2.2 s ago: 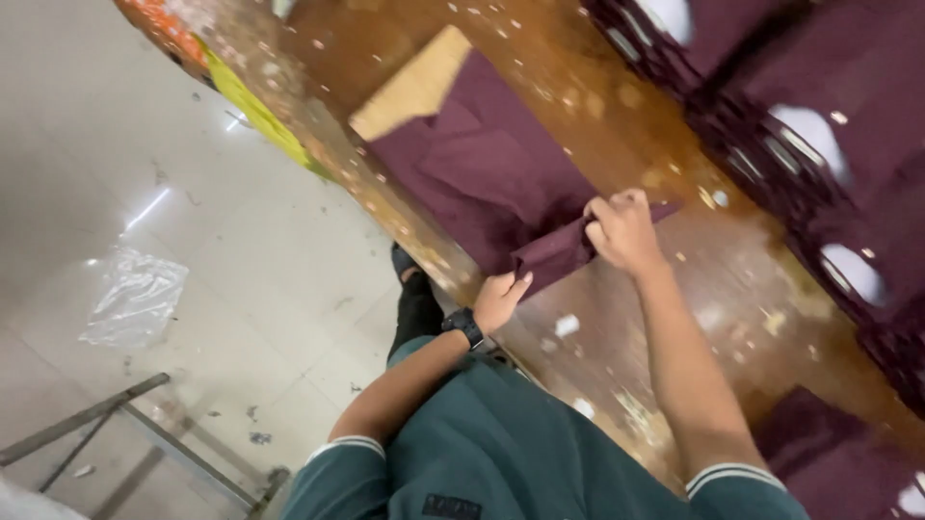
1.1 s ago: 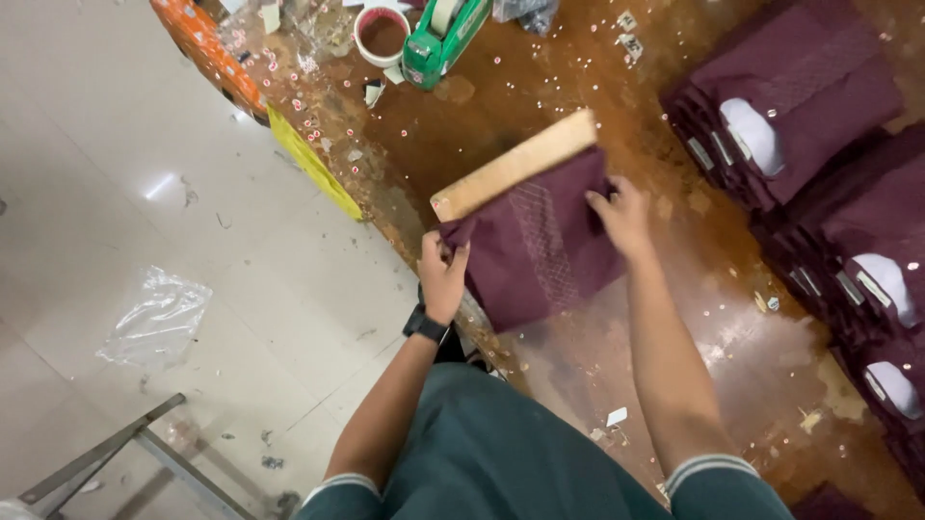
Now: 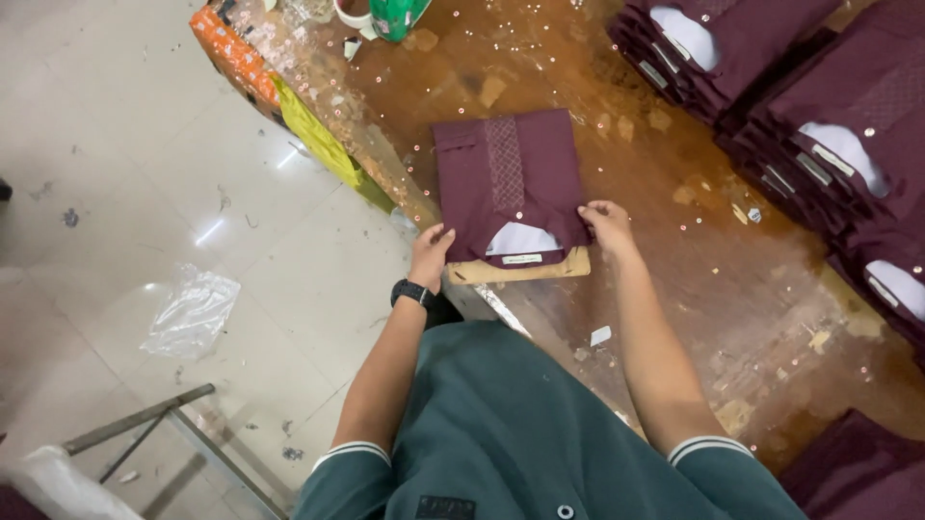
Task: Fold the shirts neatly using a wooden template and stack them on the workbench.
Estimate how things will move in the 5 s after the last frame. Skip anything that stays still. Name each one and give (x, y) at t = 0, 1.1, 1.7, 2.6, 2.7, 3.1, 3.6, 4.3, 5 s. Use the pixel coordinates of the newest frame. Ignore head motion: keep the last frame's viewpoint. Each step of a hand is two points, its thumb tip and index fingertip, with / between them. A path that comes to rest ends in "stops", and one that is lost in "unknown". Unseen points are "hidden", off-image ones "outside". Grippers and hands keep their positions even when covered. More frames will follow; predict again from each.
maroon shirt with patterned placket: (507, 188) (502, 161) (521, 166) (506, 178) (501, 185) (557, 232) (603, 302) (782, 381) outside
wooden folding template board: (517, 270) (524, 265) (541, 319) (706, 249) stops
left hand: (455, 229)/(446, 223) (445, 175)/(440, 153) (503, 159)/(517, 134) (462, 230)/(443, 224) (458, 230)/(443, 226) (497, 243)/(490, 226) (549, 277)/(560, 254) (712, 358)/(733, 337) outside
right hand: (580, 208)/(589, 203) (585, 272)/(596, 279) (557, 367)/(556, 366) (562, 187)/(579, 187) (549, 196)/(564, 198) (595, 261)/(597, 260) (603, 349)/(612, 351) (759, 419)/(761, 414) outside

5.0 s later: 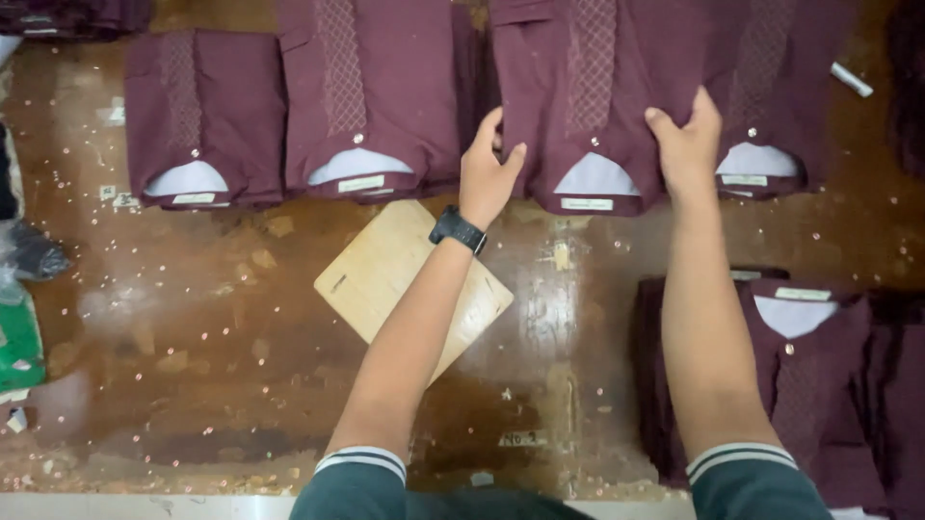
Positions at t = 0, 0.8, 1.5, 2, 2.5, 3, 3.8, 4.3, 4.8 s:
maroon shirt with patterned placket: (593, 94) (526, 71) stops
maroon shirt with patterned placket: hidden hidden outside outside outside outside outside (385, 431) (218, 295)
left hand: (519, 147)/(506, 108) (360, 410)/(341, 389) outside outside outside outside outside outside (97, 419)/(72, 412)
right hand: (652, 111)/(665, 82) (358, 333)/(357, 308) outside/(282, 516) outside outside outside outside/(488, 513) (463, 252)/(460, 244) (152, 290)/(130, 261)

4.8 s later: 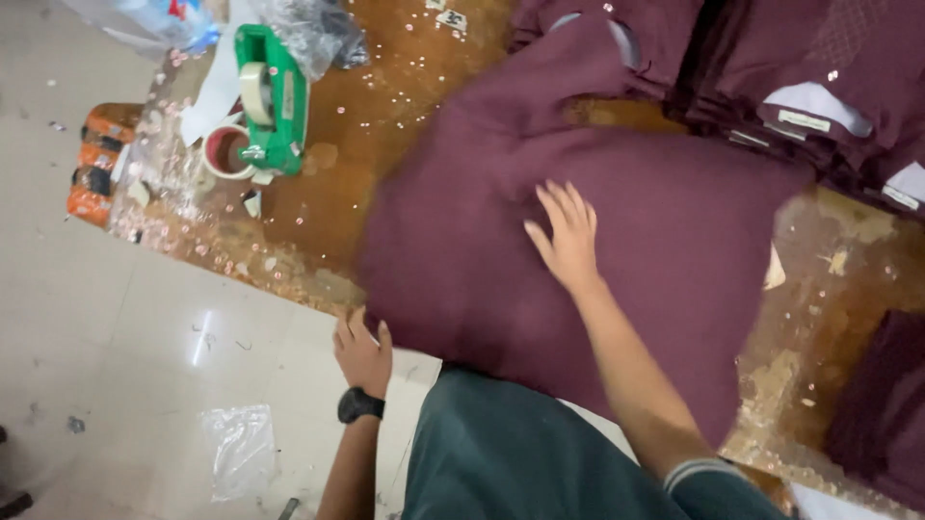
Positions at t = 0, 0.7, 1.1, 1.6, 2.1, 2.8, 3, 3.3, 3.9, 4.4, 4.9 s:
wooden folding template board: (775, 269) (775, 269) (775, 269) (812, 292) outside (429, 230) (422, 233) (434, 227) (426, 203) stops
maroon shirt with patterned placket: (578, 253) (587, 242) (584, 256) (584, 256) (584, 256) (584, 256) (584, 256) (584, 256) (582, 250) (586, 274) (611, 286)
left hand: (383, 323)/(360, 306) (499, 182)/(497, 154) (602, 255)/(607, 231) (637, 289)/(639, 265) (583, 295)/(592, 277) (324, 265)/(327, 245) (341, 262)/(329, 244) (350, 261)/(337, 245) (339, 288)/(319, 273) (406, 380)/(395, 361) (409, 304)/(400, 281)
right hand: (529, 225)/(538, 190) (676, 283)/(702, 265) (780, 280)/(792, 277) (779, 290)/(782, 290) outside (514, 214)/(534, 191) (489, 254)/(506, 220) (565, 348)/(583, 333) (660, 435)/(685, 438) (674, 452)/(646, 427) (758, 417)/(755, 421)

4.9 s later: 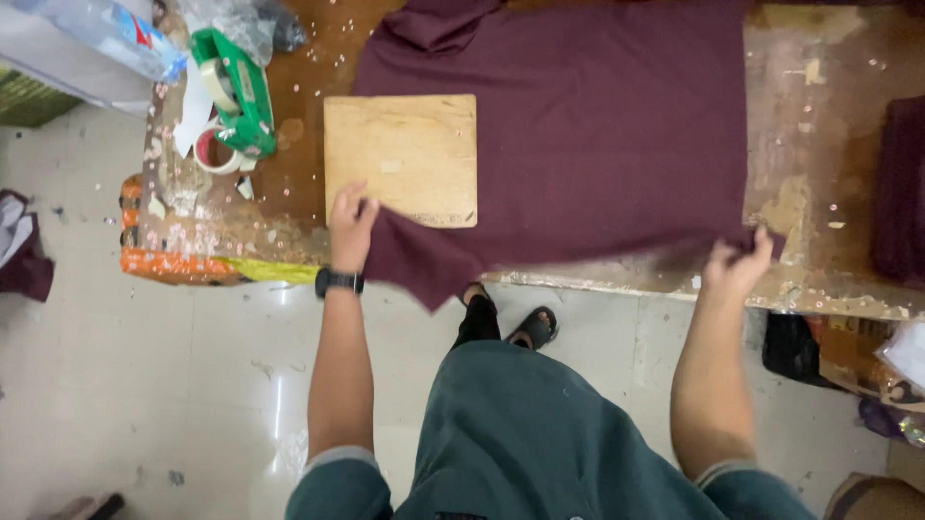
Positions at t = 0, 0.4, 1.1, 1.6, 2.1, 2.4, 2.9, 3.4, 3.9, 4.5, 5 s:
maroon shirt with patterned placket: (564, 144) (546, 118) (548, 118) (556, 79) (541, 114) (537, 153) (534, 153) (538, 154) (552, 149) (536, 162) (512, 159)
left hand: (373, 199)/(361, 183) (411, 174)/(402, 150) (471, 181)/(474, 166) outside (376, 92)/(372, 98) (388, 171)/(383, 167) (386, 192)/(362, 167) (502, 185)/(499, 156) (643, 185)/(653, 154) (721, 234)/(728, 191) (666, 221)/(661, 199)
right hand: (760, 229)/(758, 233) (618, 211)/(641, 187) (677, 180)/(703, 164) (691, 2)/outside (714, 105)/(717, 91) (662, 182)/(673, 164) (482, 155)/(472, 145) (534, 138)/(535, 112) (771, 141)/(790, 121) (726, 121)/(722, 103) (666, 100)/(666, 85)

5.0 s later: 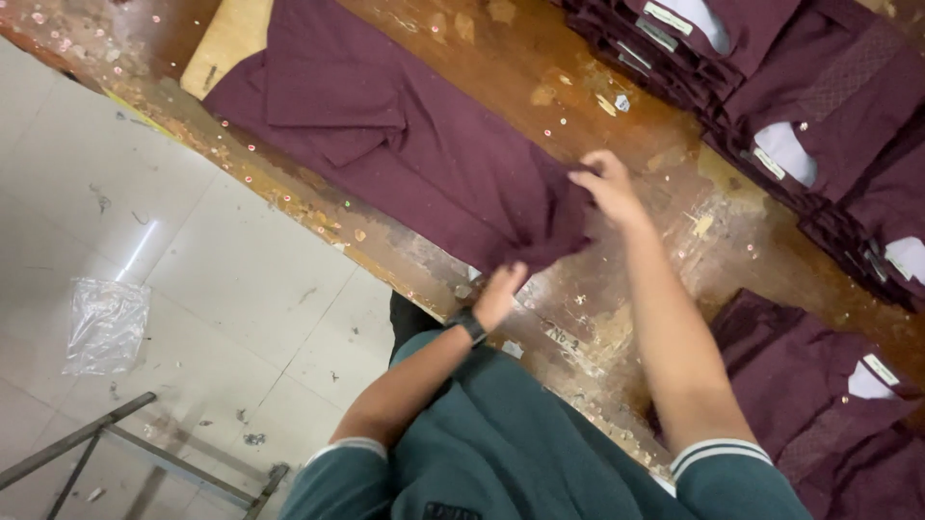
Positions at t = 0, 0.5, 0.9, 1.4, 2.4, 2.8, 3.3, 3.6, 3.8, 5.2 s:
wooden folding template board: (228, 43) (228, 43) (228, 43) (228, 43) (315, 103) (357, 180) (370, 189) (365, 185) (370, 188) (577, 210)
maroon shirt with patterned placket: (405, 137) (387, 135) (364, 119) (269, 42) (225, 4) (298, 84) (316, 96) (290, 75) (310, 76) (391, 148)
left hand: (513, 284)/(523, 262) (425, 230)/(406, 220) (448, 254)/(445, 219) (217, 75)/(247, 103) (204, 142)/(200, 126) (266, 183)/(263, 175) (274, 176)/(265, 171) (234, 129)/(222, 114) (259, 68)/(251, 33) (332, 135)/(321, 130)
right hand: (571, 175)/(581, 163) (523, 231)/(501, 209) (491, 200)/(483, 192) (228, 22)/(234, 16) (348, 1)/outside (411, 117)/(403, 97) (415, 117)/(427, 104) (429, 164)/(434, 158) (388, 191)/(388, 195) (410, 168)/(424, 168)

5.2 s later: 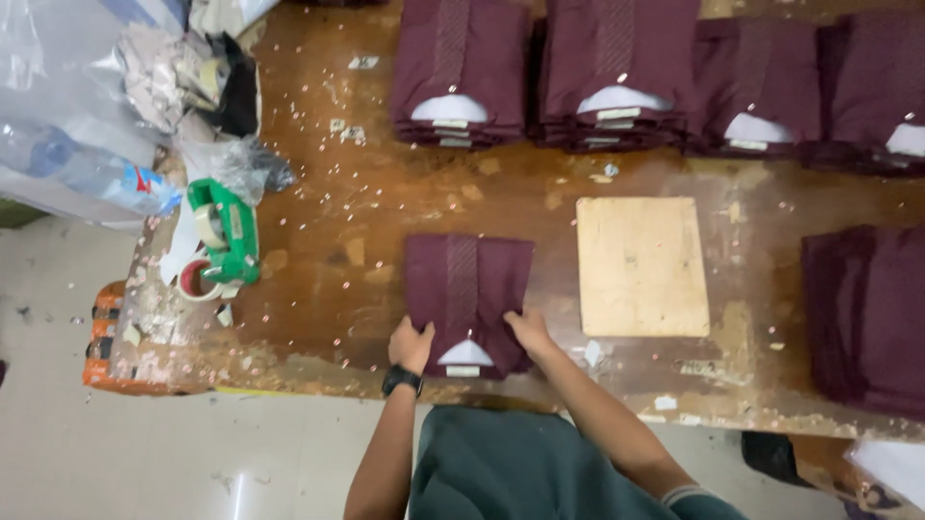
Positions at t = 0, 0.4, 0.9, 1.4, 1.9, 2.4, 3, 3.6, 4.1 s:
maroon shirt with patterned placket: (465, 303) (531, 321) (639, 95) (617, 78) (612, 89) (626, 78) (626, 78) hidden hidden
left hand: (432, 324)/(418, 325) (513, 330)/(502, 307) (619, 88)/(594, 48) (616, 24)/outside (626, 11)/outside (548, 196)/(544, 173) (511, 428)/(495, 409) outside outside
right hand: (506, 312)/(512, 305) (581, 316)/(576, 291) (713, 90)/(723, 53) (632, 24)/outside outside (613, 184)/(599, 190) (502, 355)/(492, 335) outside outside

